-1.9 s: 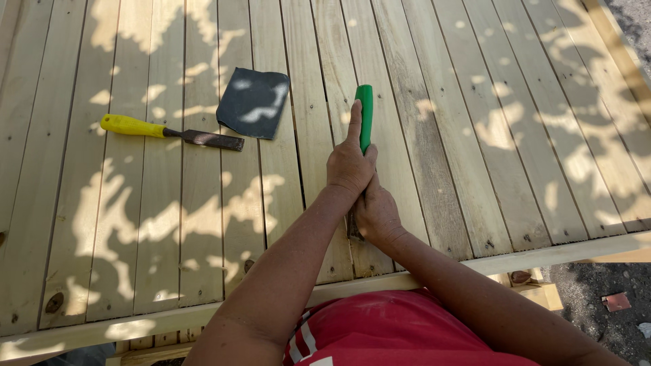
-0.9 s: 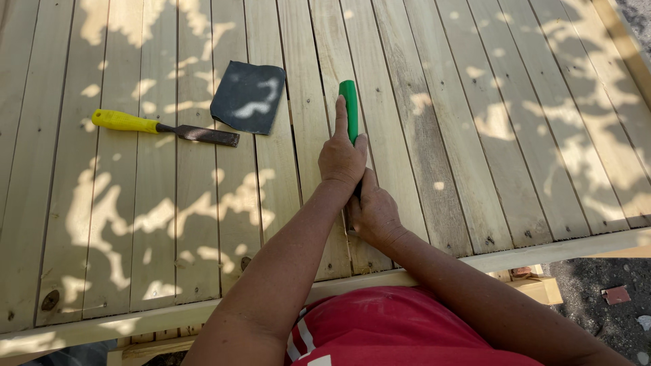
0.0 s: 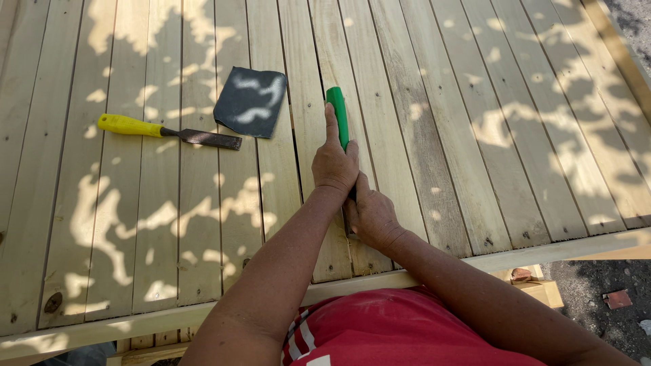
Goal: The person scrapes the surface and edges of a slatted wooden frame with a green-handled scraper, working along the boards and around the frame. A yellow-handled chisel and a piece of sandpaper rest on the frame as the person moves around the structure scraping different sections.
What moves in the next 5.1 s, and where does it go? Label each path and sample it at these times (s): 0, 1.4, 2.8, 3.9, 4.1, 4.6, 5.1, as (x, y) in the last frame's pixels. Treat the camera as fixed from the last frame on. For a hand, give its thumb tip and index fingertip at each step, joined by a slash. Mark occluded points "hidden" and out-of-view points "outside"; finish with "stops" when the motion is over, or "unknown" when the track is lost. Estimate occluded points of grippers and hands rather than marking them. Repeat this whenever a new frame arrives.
left hand: (353, 141)/(321, 106) (351, 133)/(331, 88) (349, 129)/(330, 86) (367, 144)/(354, 94) (364, 141)/(349, 93) (356, 141)/(338, 95) (351, 141)/(332, 94)
right hand: (348, 200)/(357, 177) (348, 189)/(353, 179) (345, 183)/(353, 177) (350, 206)/(365, 186) (348, 198)/(361, 181) (345, 193)/(356, 184) (343, 196)/(353, 184)

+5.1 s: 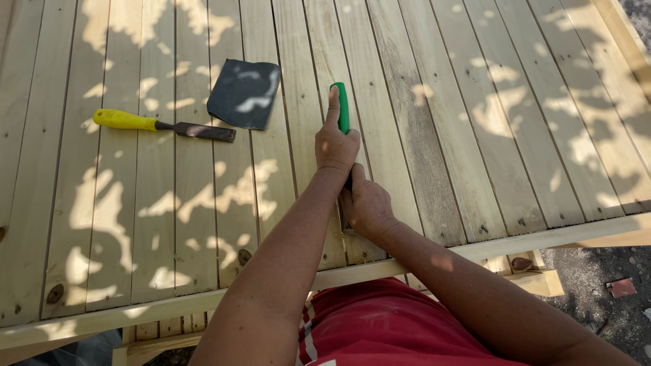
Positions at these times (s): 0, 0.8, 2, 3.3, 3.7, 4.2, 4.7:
green-handled scraper: (344, 161) (343, 162) (345, 189) (350, 194) (352, 196) (343, 196) (341, 194)
left hand: (349, 133)/(328, 85) (347, 134)/(327, 88) (354, 124)/(327, 89) (359, 132)/(342, 114) (361, 134)/(344, 115) (349, 126)/(331, 108) (345, 128)/(327, 112)
right hand: (341, 188)/(351, 176) (343, 193)/(352, 179) (346, 227)/(352, 217) (350, 236)/(357, 227) (349, 238)/(360, 226) (346, 235)/(352, 226) (343, 231)/(353, 223)

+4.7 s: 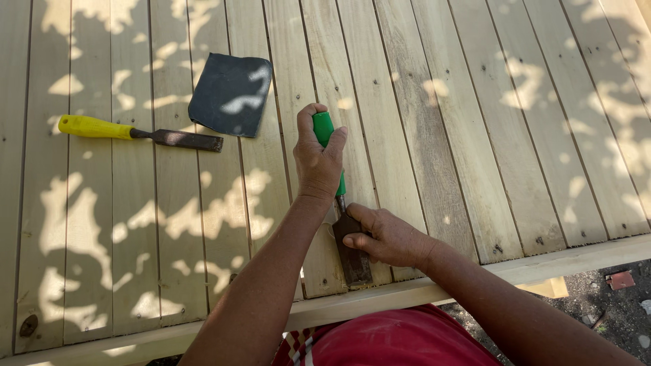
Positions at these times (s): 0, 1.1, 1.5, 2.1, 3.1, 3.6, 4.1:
green-handled scraper: (341, 198) (361, 196) (426, 149) (427, 150) (396, 119) (389, 163) (397, 194)
left hand: (344, 127)/(324, 109) (360, 119)/(343, 102) (377, 233)/(395, 226) (386, 271)/(401, 227) (379, 183)/(377, 188) (358, 207)/(356, 205) (300, 210)/(293, 207)
right hand: (343, 237)/(353, 227) (353, 237)/(359, 228) (411, 172)/(411, 172) (415, 168)/(416, 169) (377, 146)/(379, 143) (398, 173)/(374, 157) (392, 205)/(389, 195)

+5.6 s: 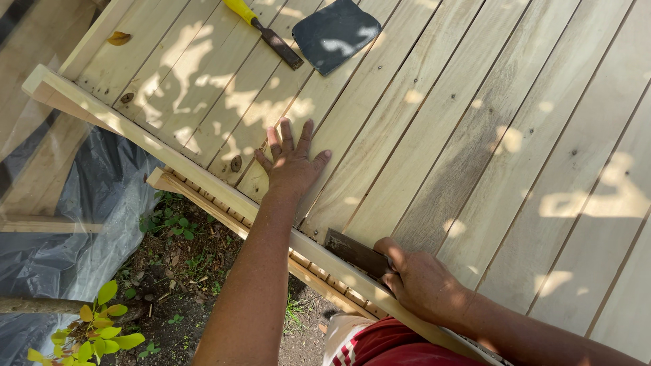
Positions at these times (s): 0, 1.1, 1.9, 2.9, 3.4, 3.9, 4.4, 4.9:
left hand: (330, 153)/(309, 121) (333, 152)/(311, 121) (318, 164)/(307, 132) (315, 171)/(306, 137) stops
right hand: (387, 274)/(384, 251) (366, 267)/(373, 257) (361, 266)/(367, 259) (358, 260)/(363, 253) (354, 262)/(360, 254) (350, 262)/(355, 253) (360, 266)/(367, 262) (352, 261)/(358, 257)

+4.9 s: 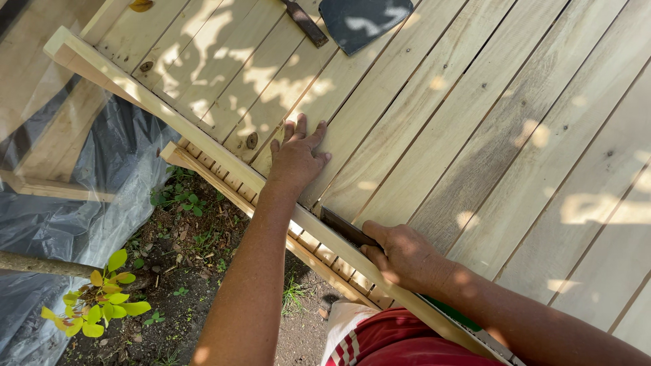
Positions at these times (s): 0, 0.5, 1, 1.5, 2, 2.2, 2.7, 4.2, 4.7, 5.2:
green-handled scraper: (401, 267) (399, 268) (397, 262) (401, 244) (401, 262) (404, 263) (406, 266) (443, 280) (449, 292) (445, 295)
left hand: (331, 158)/(325, 122) (331, 160)/(325, 125) (331, 159)/(325, 125) (329, 145)/(324, 126) (326, 146)/(326, 127) (329, 146)/(327, 126) (330, 146)/(328, 125) (352, 163)/(329, 122) (342, 162)/(322, 123) (340, 162)/(321, 125)
right hand: (361, 250)/(367, 246) (360, 251)/(365, 245) (356, 246)/(359, 238) (350, 231)/(354, 222) (356, 240)/(363, 234) (357, 242)/(365, 237) (358, 243)/(366, 235) (401, 255)/(408, 248) (412, 273)/(417, 262) (411, 278)/(392, 239)

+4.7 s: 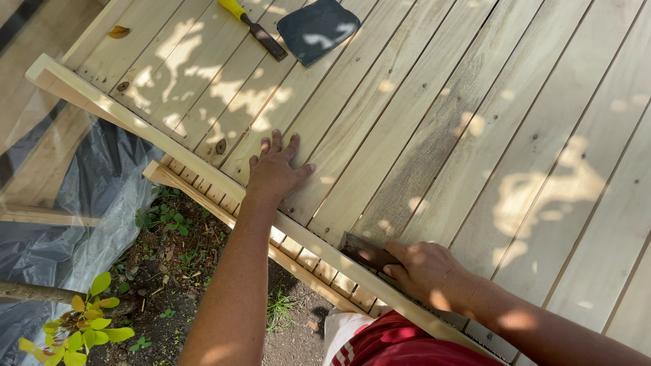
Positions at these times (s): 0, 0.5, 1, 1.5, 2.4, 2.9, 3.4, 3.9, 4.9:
green-handled scraper: (421, 285) (416, 286) (416, 288) (414, 289) (392, 187) (391, 201) (372, 197) (372, 179) (360, 184)
left hand: (316, 169)/(296, 133) (314, 169)/(295, 136) (314, 170)/(295, 136) (315, 170)/(295, 136) (379, 134)/(377, 122) (425, 166)/(423, 166) (392, 150)/(394, 161) (394, 132)/(394, 142) (374, 124)/(382, 153)
right hand: (385, 268)/(390, 258) (382, 273)/(364, 237) (383, 274)/(365, 239) (379, 274)/(360, 237) (361, 226)/(366, 209) (359, 241)/(359, 218) (347, 247)/(347, 224) (348, 222)/(356, 217) (339, 228)/(345, 223)

